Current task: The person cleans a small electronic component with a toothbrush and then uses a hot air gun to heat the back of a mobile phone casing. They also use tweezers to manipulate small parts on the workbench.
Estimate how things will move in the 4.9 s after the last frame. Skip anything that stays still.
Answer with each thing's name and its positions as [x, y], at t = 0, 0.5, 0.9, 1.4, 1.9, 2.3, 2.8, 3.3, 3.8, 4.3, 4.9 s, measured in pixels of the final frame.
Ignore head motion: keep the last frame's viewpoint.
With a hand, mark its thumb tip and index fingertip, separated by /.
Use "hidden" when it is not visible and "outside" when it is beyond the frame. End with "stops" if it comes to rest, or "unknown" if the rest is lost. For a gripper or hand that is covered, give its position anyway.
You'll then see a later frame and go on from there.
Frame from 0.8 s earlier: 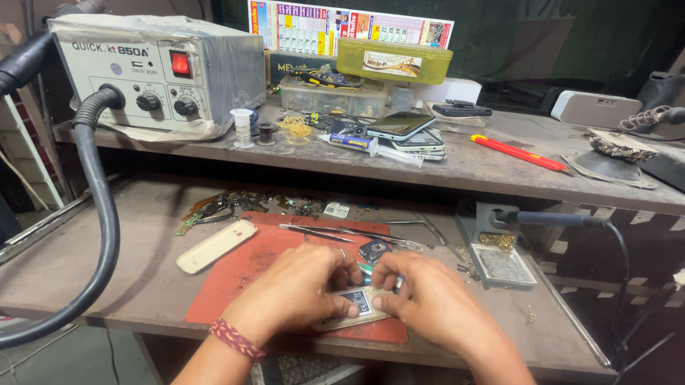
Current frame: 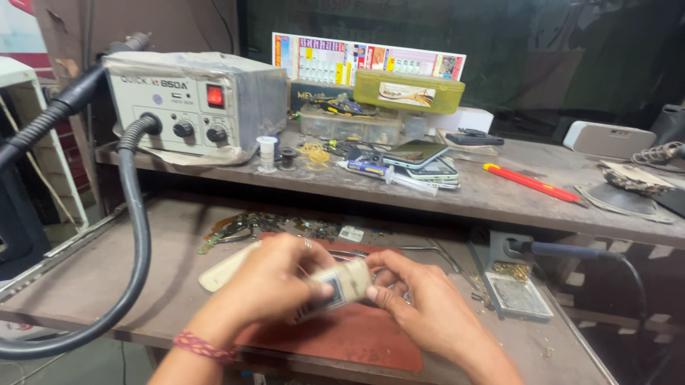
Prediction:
cream mobile phone with exposed battery: [330, 291] [283, 293] [282, 315] stops
gold phone back cover: [227, 268] [227, 268] [235, 262] [245, 255] [318, 248] [348, 260] [325, 251] [320, 246] [319, 244] [324, 252] [342, 253]
white and green toothbrush: [433, 315] [433, 315] [433, 315] [433, 315] [433, 315] [433, 315] [375, 292] [384, 243] [372, 280] [385, 256] [380, 291]
left hand: [324, 293]/[331, 274] [285, 277]/[282, 249] [264, 279]/[266, 268] [233, 267]/[237, 270] [303, 242]/[306, 246] [340, 255]/[346, 251] [315, 243]/[325, 239] [308, 236]/[322, 227] [310, 242]/[324, 225] [313, 242]/[327, 227] [323, 243]/[342, 232]
right hand: [368, 293]/[363, 265] [355, 294]/[348, 271] [335, 297]/[332, 276] [324, 286]/[323, 276] [354, 251]/[359, 213] [377, 260]/[376, 235] [388, 302]/[390, 291] [396, 258]/[392, 258] [382, 279]/[374, 286] [400, 258]/[387, 263] [389, 286]/[389, 292]

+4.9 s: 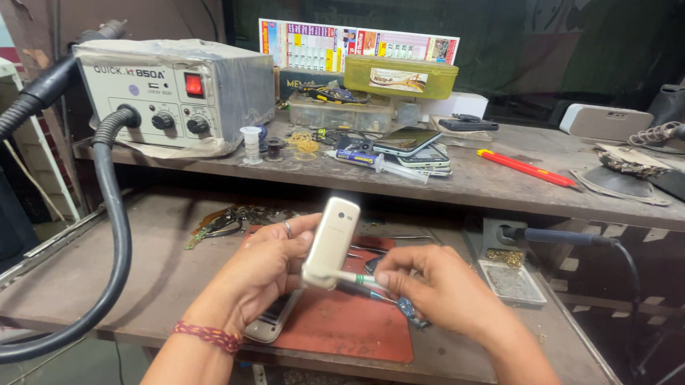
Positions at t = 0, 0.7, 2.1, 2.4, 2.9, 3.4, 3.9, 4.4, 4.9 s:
gold phone back cover: [331, 243] [336, 254] [330, 253] [335, 239] [331, 246] [323, 235] [319, 235] [315, 236] [309, 236]
white and green toothbrush: [369, 281] [391, 243] [403, 233] [381, 217] [346, 219] [371, 239] [361, 248] [377, 249] [414, 249]
left hand: [313, 233]/[333, 221] [325, 254]/[347, 226] [320, 261]/[312, 204] [320, 234]/[334, 215] [320, 241]/[346, 225] [296, 224]/[329, 222] [286, 209]/[328, 226] [297, 220]/[321, 235] [296, 222]/[312, 222]
right hand: [381, 275]/[381, 281] [398, 242]/[405, 247] [415, 233]/[419, 236] [382, 226]/[376, 226] [352, 228]/[349, 217] [374, 241]/[380, 232] [364, 252]/[366, 244] [383, 253]/[385, 242] [425, 257]/[425, 248]

